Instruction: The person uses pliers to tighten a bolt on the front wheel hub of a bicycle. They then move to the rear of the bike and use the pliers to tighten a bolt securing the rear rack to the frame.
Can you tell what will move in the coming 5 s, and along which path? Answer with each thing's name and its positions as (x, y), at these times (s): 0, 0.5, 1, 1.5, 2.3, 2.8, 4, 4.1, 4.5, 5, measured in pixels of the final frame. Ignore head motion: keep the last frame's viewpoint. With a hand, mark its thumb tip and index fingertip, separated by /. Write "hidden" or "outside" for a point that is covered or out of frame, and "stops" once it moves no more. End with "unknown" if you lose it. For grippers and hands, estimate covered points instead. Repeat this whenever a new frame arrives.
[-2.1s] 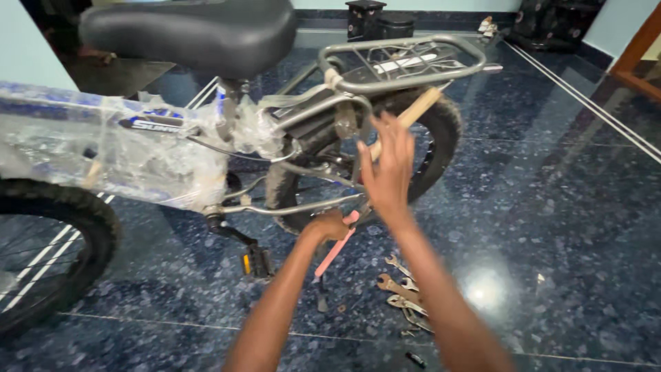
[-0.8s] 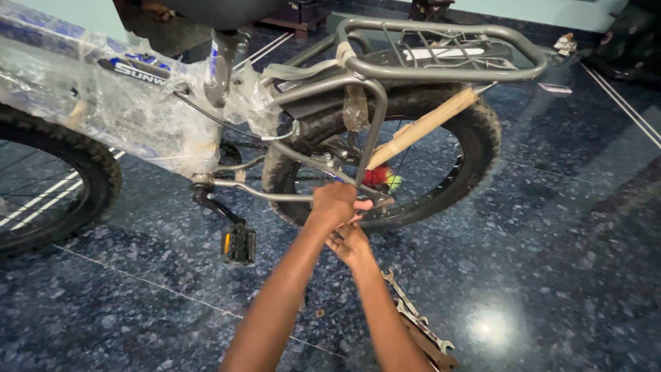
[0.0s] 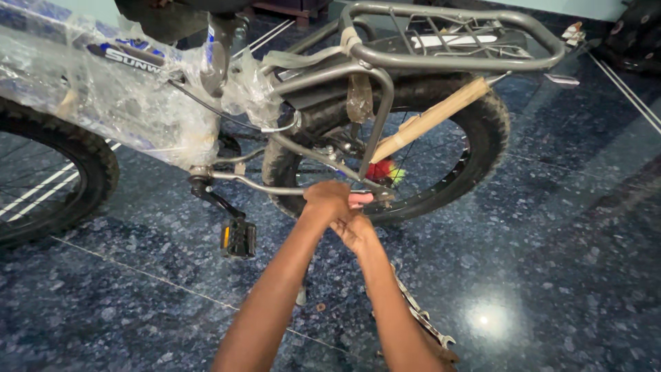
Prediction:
pliers with pink handles: (360, 200) (362, 206) (362, 198) (356, 199) (357, 204) (359, 205) (366, 198) (373, 194) (394, 191) (416, 181)
left hand: (357, 215)/(346, 201) (352, 216)/(354, 212) (360, 208)/(347, 200) (353, 204)/(346, 196) (346, 215)/(352, 209) (348, 216)/(350, 217) (377, 196)/(364, 207) (382, 196)/(368, 200) (394, 183)/(381, 184) (408, 180)/(398, 158)
right hand: (343, 205)/(337, 205) (347, 213)/(340, 211) (343, 208)/(340, 205) (345, 207)/(339, 209) (349, 207)/(342, 212) (352, 210)/(348, 212) (375, 205)/(381, 202) (390, 196)/(398, 182) (395, 200)/(388, 182) (426, 175)/(428, 172)

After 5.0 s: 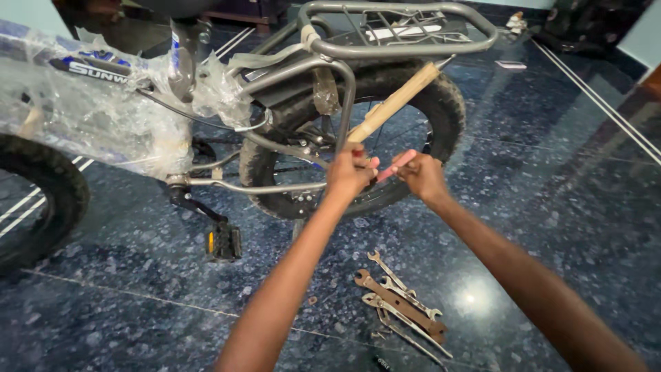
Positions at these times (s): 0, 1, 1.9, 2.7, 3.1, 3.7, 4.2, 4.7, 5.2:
pliers with pink handles: (384, 174) (417, 175) (411, 185) (413, 178) (419, 178) (416, 179) (410, 179) (395, 208) (406, 200)
left hand: (376, 173)/(365, 153) (458, 170)/(456, 162) (450, 178)/(449, 171) (429, 179)/(437, 158) (424, 182)/(434, 164) (422, 175)/(427, 162) (424, 191)/(426, 168) (403, 215)/(407, 208) (424, 203)/(427, 187)
right hand: (393, 167)/(394, 164) (447, 200)/(434, 183) (428, 201)/(420, 186) (423, 190)/(414, 182) (463, 140)/(427, 163) (434, 196)/(435, 159) (424, 198)/(434, 165) (409, 234)/(425, 198) (426, 198)/(426, 193)

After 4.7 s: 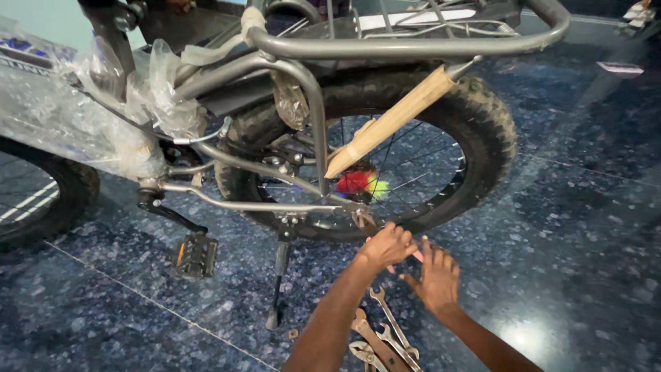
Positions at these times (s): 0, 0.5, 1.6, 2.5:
pliers with pink handles: (393, 243) (402, 237) (408, 226) (405, 216)
left hand: (401, 252)/(407, 245) (422, 244)/(427, 226) (419, 239)/(410, 236) (416, 214)/(418, 215)
right hand: (403, 277)/(425, 238) (428, 237)/(429, 231) (443, 219)/(445, 216) (439, 205)/(435, 201)

